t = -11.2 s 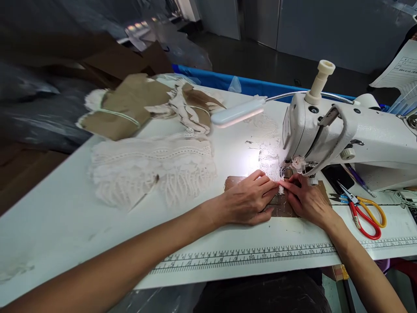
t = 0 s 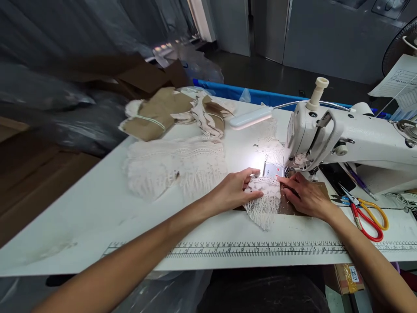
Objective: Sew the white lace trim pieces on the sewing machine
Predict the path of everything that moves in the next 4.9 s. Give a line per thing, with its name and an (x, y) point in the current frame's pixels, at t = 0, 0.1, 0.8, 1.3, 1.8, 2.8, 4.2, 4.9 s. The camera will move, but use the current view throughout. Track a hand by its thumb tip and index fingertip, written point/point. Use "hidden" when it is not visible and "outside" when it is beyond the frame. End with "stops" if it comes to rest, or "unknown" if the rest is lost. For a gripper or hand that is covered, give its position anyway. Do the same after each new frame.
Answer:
white fringed lace piece: (265, 198) (263, 199) (262, 199) (264, 200) (263, 200) (263, 199) (273, 189) (274, 187)
left hand: (264, 193)/(261, 174) (263, 192)/(261, 175) (264, 195)/(261, 175) (265, 192)/(261, 177) (265, 193)/(259, 174) (265, 191)/(259, 174) (280, 189)/(278, 183) (279, 188)/(281, 179)
right hand: (284, 190)/(276, 179) (284, 190)/(276, 180) (286, 202)/(274, 198) (292, 192)/(280, 182) (293, 193)/(281, 185) (286, 207)/(274, 203) (288, 200)/(278, 192) (291, 197)/(279, 190)

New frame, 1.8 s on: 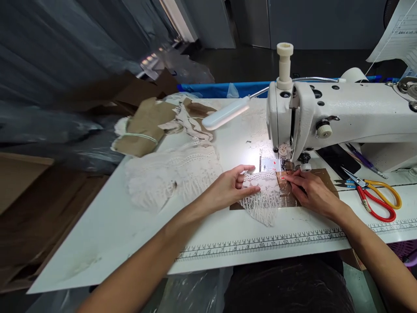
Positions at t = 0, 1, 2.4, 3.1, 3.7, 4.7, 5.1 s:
white fringed lace piece: (262, 195) (261, 194) (271, 183) (272, 181) (272, 177) (273, 171) (272, 172)
left hand: (261, 188)/(255, 170) (260, 187)/(256, 170) (277, 182)/(276, 176) (276, 181)/(278, 171) (277, 180)/(280, 169) (280, 174)/(277, 173) (272, 157)/(270, 159)
right hand: (292, 184)/(279, 177) (286, 198)/(274, 196) (289, 192)/(277, 184) (290, 188)/(277, 183) (288, 186)/(279, 182) (287, 181)/(278, 172) (302, 181)/(294, 175)

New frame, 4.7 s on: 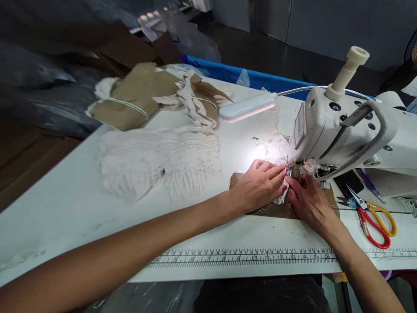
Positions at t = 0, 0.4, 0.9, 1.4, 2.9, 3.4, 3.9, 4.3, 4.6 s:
left hand: (286, 183)/(281, 179) (281, 163)/(277, 163) (281, 185)/(280, 184) (278, 189)/(275, 195) (281, 195)/(281, 198) (279, 196)/(278, 201) (279, 204)/(281, 204) (274, 208)/(278, 202) (273, 206)/(279, 197)
right hand: (291, 190)/(282, 179) (309, 195)/(299, 185) (319, 206)/(307, 195) (286, 201)/(285, 200) (295, 212)/(281, 201) (295, 192)/(286, 184) (294, 195)/(283, 185) (294, 194)/(283, 185) (292, 191)/(284, 180)

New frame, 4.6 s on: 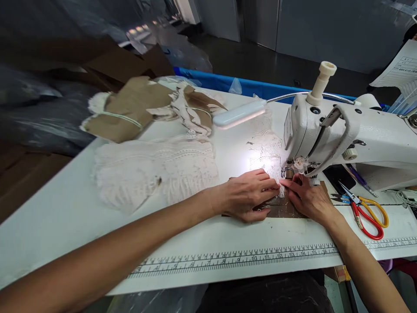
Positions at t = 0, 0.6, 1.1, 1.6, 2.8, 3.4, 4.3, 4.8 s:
white fringed lace piece: (271, 171) (270, 169) (270, 162) (269, 159) (262, 148) (269, 150) stops
white fringed lace piece: hidden hidden hidden hidden hidden (186, 166) (276, 221) (281, 206)
left hand: (269, 206)/(276, 198) (271, 203)/(276, 190) (272, 198)/(278, 181) (274, 197)/(276, 180) (264, 144)/(268, 135) (198, 176)/(186, 181) (291, 230)/(280, 185) (264, 188)/(265, 180)
right hand: (288, 192)/(280, 182) (291, 194)/(278, 183) (292, 191)/(282, 182) (301, 175)/(296, 181) (292, 194)/(285, 180) (292, 195)/(286, 185) (273, 241)/(278, 234) (296, 192)/(298, 194)

